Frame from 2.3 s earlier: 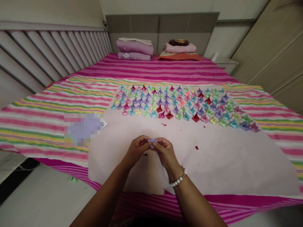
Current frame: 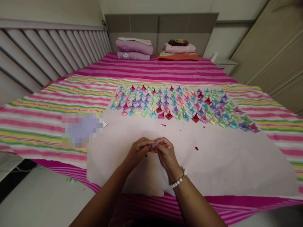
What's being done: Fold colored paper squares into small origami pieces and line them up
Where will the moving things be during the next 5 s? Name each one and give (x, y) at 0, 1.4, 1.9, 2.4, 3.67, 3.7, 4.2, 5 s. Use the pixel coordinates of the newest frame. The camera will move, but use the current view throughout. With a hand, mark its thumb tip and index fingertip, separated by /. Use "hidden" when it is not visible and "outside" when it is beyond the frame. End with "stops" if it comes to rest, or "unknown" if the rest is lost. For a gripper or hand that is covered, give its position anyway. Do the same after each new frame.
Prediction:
small lavender origami piece: (153, 146) (151, 142) (150, 143) (152, 142) (155, 139) stops
left hand: (152, 145)/(157, 144) (149, 138)/(151, 141) (149, 138)/(150, 144) (151, 139)/(150, 140) (153, 136)/(154, 137) (154, 136)/(154, 137) (152, 137)/(153, 136) (152, 141)/(157, 139)
right hand: (155, 144)/(157, 142) (154, 141)/(155, 142) (154, 140)/(154, 141) (157, 139)/(155, 138) (159, 139)/(157, 140) (159, 139)/(157, 140) (160, 141)/(159, 140) (162, 142)/(157, 140)

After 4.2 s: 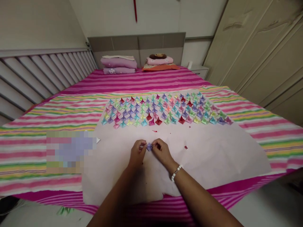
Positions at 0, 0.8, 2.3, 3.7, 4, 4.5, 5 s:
small lavender origami piece: (149, 147) (150, 148) (138, 140) (108, 128) stops
left hand: (146, 145)/(147, 144) (146, 149)/(151, 146) (134, 145)/(137, 144) (87, 139)/(86, 137) (89, 150)/(84, 144) stops

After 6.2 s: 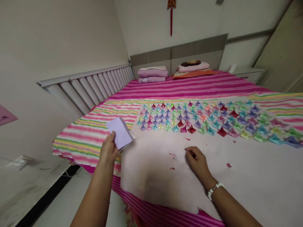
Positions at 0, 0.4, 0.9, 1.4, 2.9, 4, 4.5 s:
lavender paper square: (120, 133) (156, 149) (182, 162) (185, 167) (178, 156) (186, 172) (187, 179)
left hand: (112, 131)/(115, 132) (149, 145)/(151, 143) (180, 162)/(183, 165) (182, 172)/(180, 167) (183, 167)/(186, 162) (183, 172)/(180, 162) (185, 173)/(182, 169)
right hand: (188, 152)/(187, 150) (187, 154)/(186, 153) (184, 164)/(176, 159) (191, 158)/(187, 160) (185, 169)/(187, 172) (185, 171)/(183, 165) (184, 168)/(185, 164)

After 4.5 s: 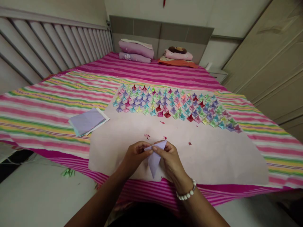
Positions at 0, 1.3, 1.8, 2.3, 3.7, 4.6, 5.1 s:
lavender paper square: (155, 156) (153, 153) (154, 148) (153, 143) (158, 141) (157, 138) (157, 141)
left hand: (154, 151)/(152, 148) (152, 146)/(153, 147) (153, 145)/(152, 142) (156, 146)/(150, 133) (161, 149)/(162, 139) (159, 142)/(157, 140) (155, 132)/(155, 136)
right hand: (153, 147)/(155, 144) (159, 145)/(157, 145) (153, 147)/(154, 148) (156, 146)/(151, 146) (164, 139)/(163, 139) (159, 139)/(160, 143) (156, 143)/(159, 147)

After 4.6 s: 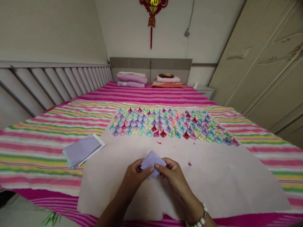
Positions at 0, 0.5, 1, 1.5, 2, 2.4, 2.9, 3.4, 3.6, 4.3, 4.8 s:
lavender paper square: (153, 163) (153, 167) (154, 164) (155, 164) (152, 165) (153, 165) (153, 165) (152, 168) stops
left hand: (155, 167)/(154, 164) (150, 156)/(151, 160) (150, 166)/(151, 158) (148, 169)/(151, 170) (148, 169)/(145, 154) (148, 170)/(150, 166) (147, 171)/(152, 171) (144, 175)/(152, 175) (141, 177)/(151, 175) (148, 169)/(149, 174) (148, 174)/(146, 172)
right hand: (155, 164)/(157, 167) (152, 169)/(156, 173) (153, 169)/(156, 172) (153, 169)/(155, 171) (153, 170)/(156, 174) (152, 171)/(155, 173) (151, 172)/(153, 173) (153, 176)/(153, 175) (155, 176)/(153, 172) (151, 170)/(153, 173) (152, 169)/(154, 171)

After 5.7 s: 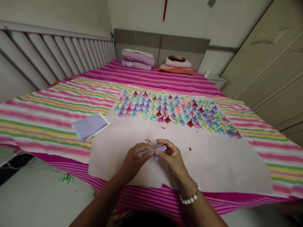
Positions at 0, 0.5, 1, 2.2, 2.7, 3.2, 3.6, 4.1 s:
lavender paper square: (154, 151) (154, 149) (149, 145) (156, 151) (153, 150) (158, 153) (159, 150) (155, 146)
left hand: (153, 152)/(155, 153) (155, 150)/(154, 142) (150, 148)/(149, 154) (154, 152)/(155, 152) (156, 151)/(158, 148) (158, 151)/(158, 144) (152, 156)/(161, 155) (153, 150)/(154, 151)
right hand: (155, 152)/(158, 142) (159, 147)/(160, 147) (160, 148)/(158, 150) (156, 152)/(158, 153) (157, 151)/(152, 150) (160, 150)/(157, 147) (160, 150)/(157, 148) (164, 142)/(160, 153)

